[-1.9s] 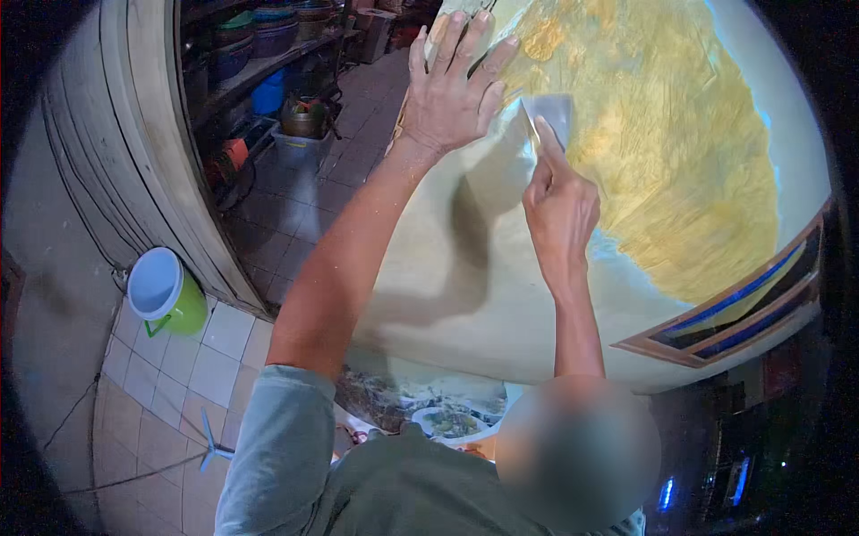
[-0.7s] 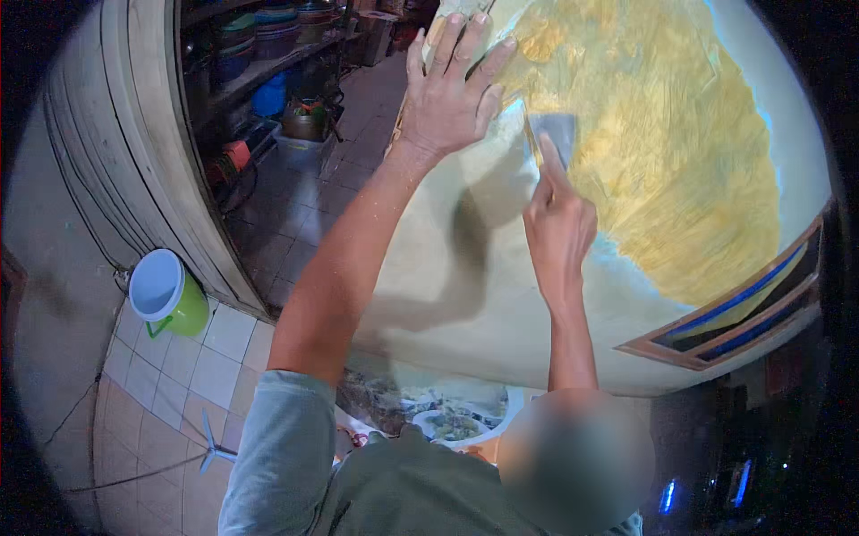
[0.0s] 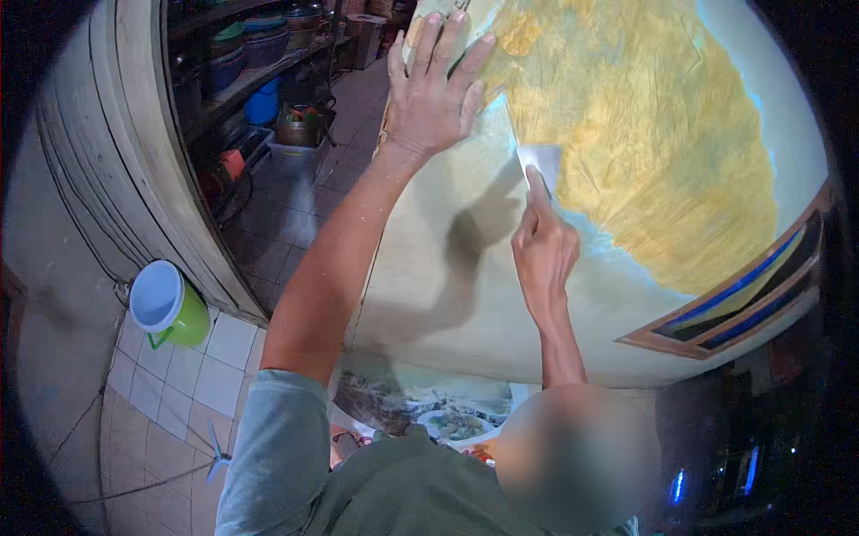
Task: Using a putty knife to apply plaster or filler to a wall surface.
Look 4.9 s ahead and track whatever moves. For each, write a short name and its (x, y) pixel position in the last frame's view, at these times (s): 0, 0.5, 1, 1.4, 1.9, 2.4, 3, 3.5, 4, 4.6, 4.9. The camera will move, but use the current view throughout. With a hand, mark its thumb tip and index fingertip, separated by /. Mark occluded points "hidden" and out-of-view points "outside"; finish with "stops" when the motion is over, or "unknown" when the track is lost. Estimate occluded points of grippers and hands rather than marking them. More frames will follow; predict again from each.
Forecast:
metal putty knife: (541, 172) (546, 156) (550, 174) (560, 176) (567, 185) (567, 175) (567, 189) (557, 160) (554, 154) (557, 175) (552, 174)
left hand: (479, 90)/(494, 42) (482, 86)/(502, 40) (482, 86)/(502, 36) (491, 88)/(509, 38) (492, 91)/(512, 44) (505, 95)/(527, 49) (504, 83)/(529, 50) (509, 91)/(530, 64) (488, 68)/(512, 40) (495, 95)/(514, 51) (496, 92)/(511, 48)
right hand: (534, 215)/(533, 170) (540, 206)/(539, 163) (541, 218)/(542, 174) (557, 217)/(555, 179) (564, 228)/(559, 184) (568, 221)/(560, 179) (565, 234)/(561, 193) (553, 206)/(552, 164) (548, 200)/(547, 155) (551, 220)/(549, 176) (547, 218)/(545, 175)

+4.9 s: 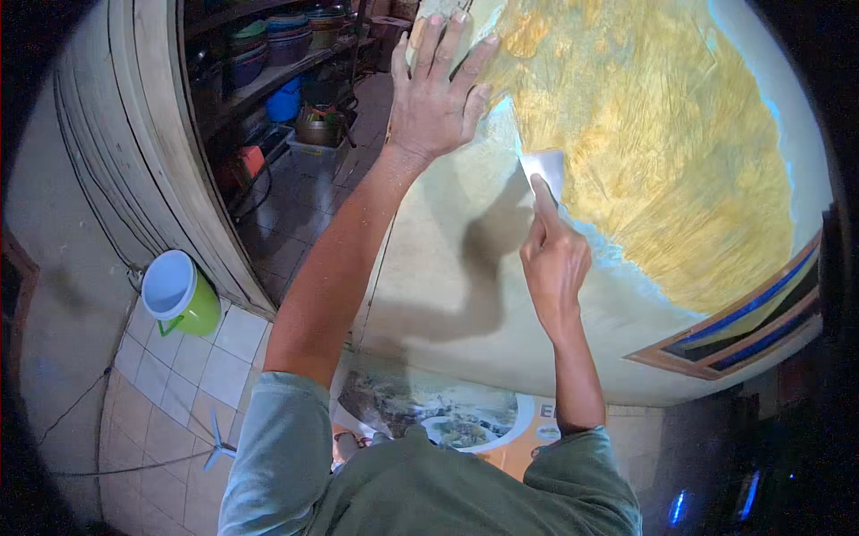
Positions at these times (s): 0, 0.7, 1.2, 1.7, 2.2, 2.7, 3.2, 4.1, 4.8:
metal putty knife: (546, 176) (542, 146) (541, 163) (531, 161) (524, 117) (516, 112) (523, 159) (528, 167) (519, 156)
right hand: (541, 224)/(538, 177) (539, 192)/(531, 147) (532, 210)/(532, 163) (521, 208)/(521, 161) (520, 174)/(516, 123) (516, 159)/(504, 115) (520, 208)/(514, 160) (518, 207)/(516, 163) (517, 193)/(513, 149)

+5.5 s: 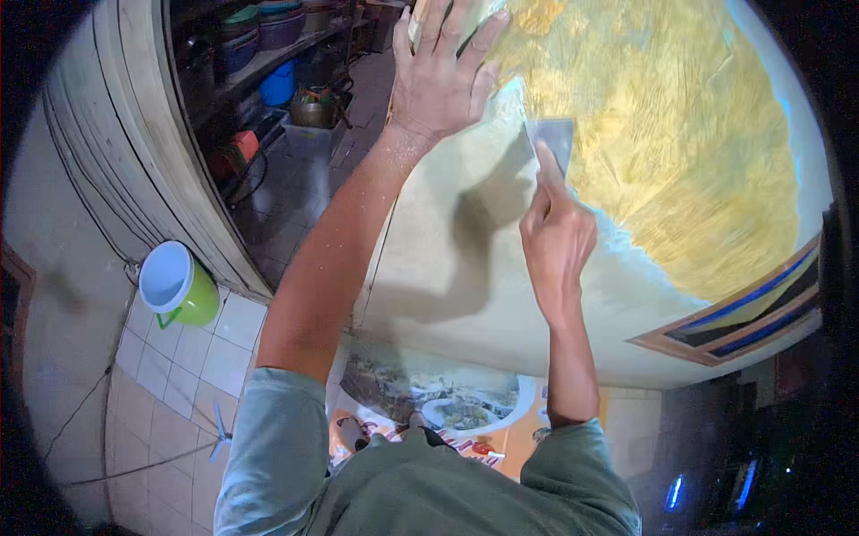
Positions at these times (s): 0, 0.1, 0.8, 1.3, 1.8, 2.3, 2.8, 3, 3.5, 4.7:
metal putty knife: (552, 145) (549, 158) (545, 141) (545, 139) (539, 93) (532, 95) (539, 109) (537, 95) (536, 121) (520, 87)
left hand: (482, 60)/(501, 9) (480, 55)/(502, 17) (481, 64)/(496, 9) (484, 64)/(498, 10) (479, 52)/outside (471, 50)/outside (481, 55)/outside (482, 56)/(492, 2) (483, 58)/(495, 4) (470, 55)/(476, 1)
right hand: (546, 188)/(540, 147) (541, 202)/(539, 158) (535, 181)/(531, 140) (536, 187)/(534, 133) (534, 148)/(529, 97) (525, 151)/(521, 95) (526, 162)/(527, 110) (529, 154)/(529, 100) (528, 164)/(523, 111) (520, 144)/(511, 93)

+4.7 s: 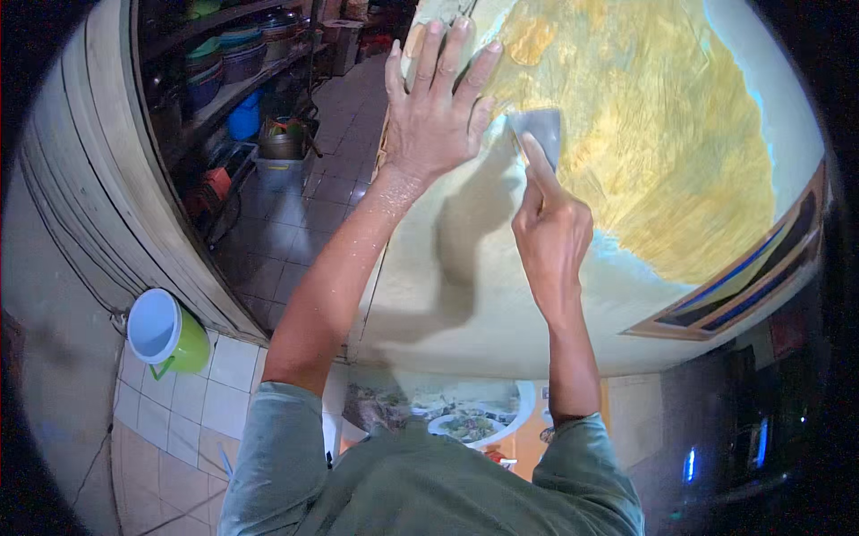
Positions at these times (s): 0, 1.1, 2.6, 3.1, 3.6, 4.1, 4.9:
metal putty knife: (538, 137) (520, 130) (597, 203) (658, 222) (667, 261) (663, 278) (673, 253)
left hand: (487, 103)/(498, 49) (476, 104)/(481, 48) (541, 107)/(560, 52) (628, 145)/(657, 84) (601, 232)/(644, 179) (607, 307)/(620, 268) (649, 286)/(647, 279)
right hand: (538, 192)/(531, 144) (523, 185)/(513, 138) (591, 240)/(592, 198) (644, 263)/(656, 221) (651, 294)/(664, 258) (652, 306)/(663, 273) (680, 298)/(677, 256)

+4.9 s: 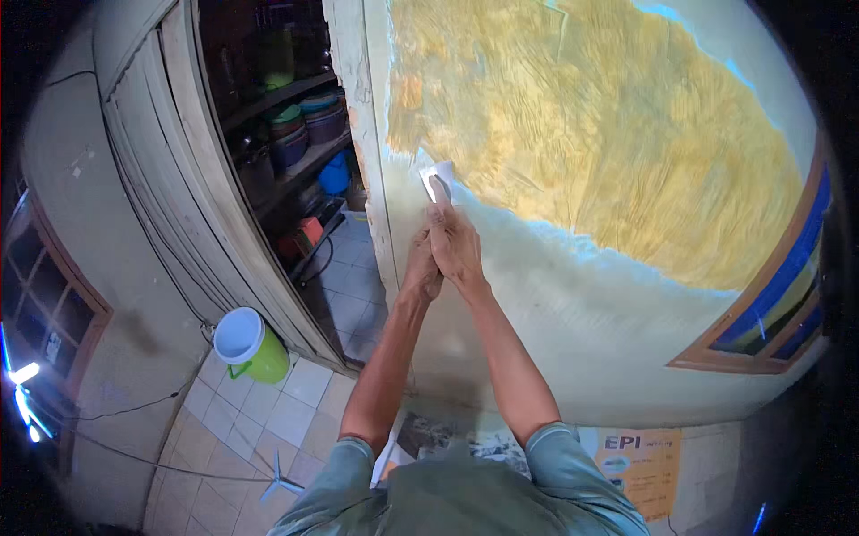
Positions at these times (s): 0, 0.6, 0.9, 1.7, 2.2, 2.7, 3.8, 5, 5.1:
metal putty knife: (438, 185) (399, 210) (381, 199) (372, 217) (354, 211) (346, 204) (322, 146) (371, 184) (369, 179)
left hand: (437, 221)/(450, 219) (397, 219)/(402, 238) (378, 210)/(382, 234) (371, 225)/(372, 238) (350, 220)/(352, 232) (343, 214)/(346, 228) (319, 158)/(325, 178) (365, 197)/(365, 217) (366, 193)/(368, 214)
right hand: (426, 213)/(431, 185) (532, 99)/(549, 64) (502, 106)/(513, 72) (471, 126)/(476, 92) (459, 128)/(465, 92) (454, 132)/(457, 96) (451, 128)/(453, 96) (475, 124)/(476, 95) (475, 123)/(476, 94)

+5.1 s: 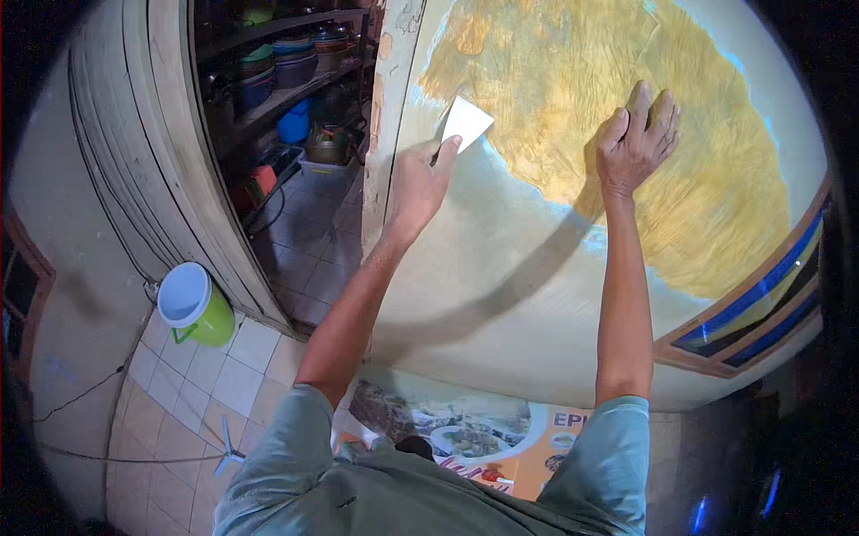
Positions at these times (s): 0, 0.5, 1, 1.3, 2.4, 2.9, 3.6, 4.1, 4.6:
metal putty knife: (463, 126) (467, 149) (449, 172) (456, 139) (470, 174) (505, 178) (564, 185) (591, 209) (600, 227)
left hand: (459, 143)/(444, 172) (459, 162)/(445, 182) (447, 182)/(432, 197) (450, 155)/(438, 168) (466, 182)/(450, 192) (504, 189)/(485, 201) (564, 203)/(546, 220) (590, 222)/(577, 245) (599, 238)/(588, 260)
right hand: (623, 110)/(640, 83) (621, 110)/(636, 84) (613, 108)/(628, 82) (605, 106)/(618, 82) (608, 109)/(629, 84) (622, 133)/(638, 106) (651, 194)/(682, 172) unknown

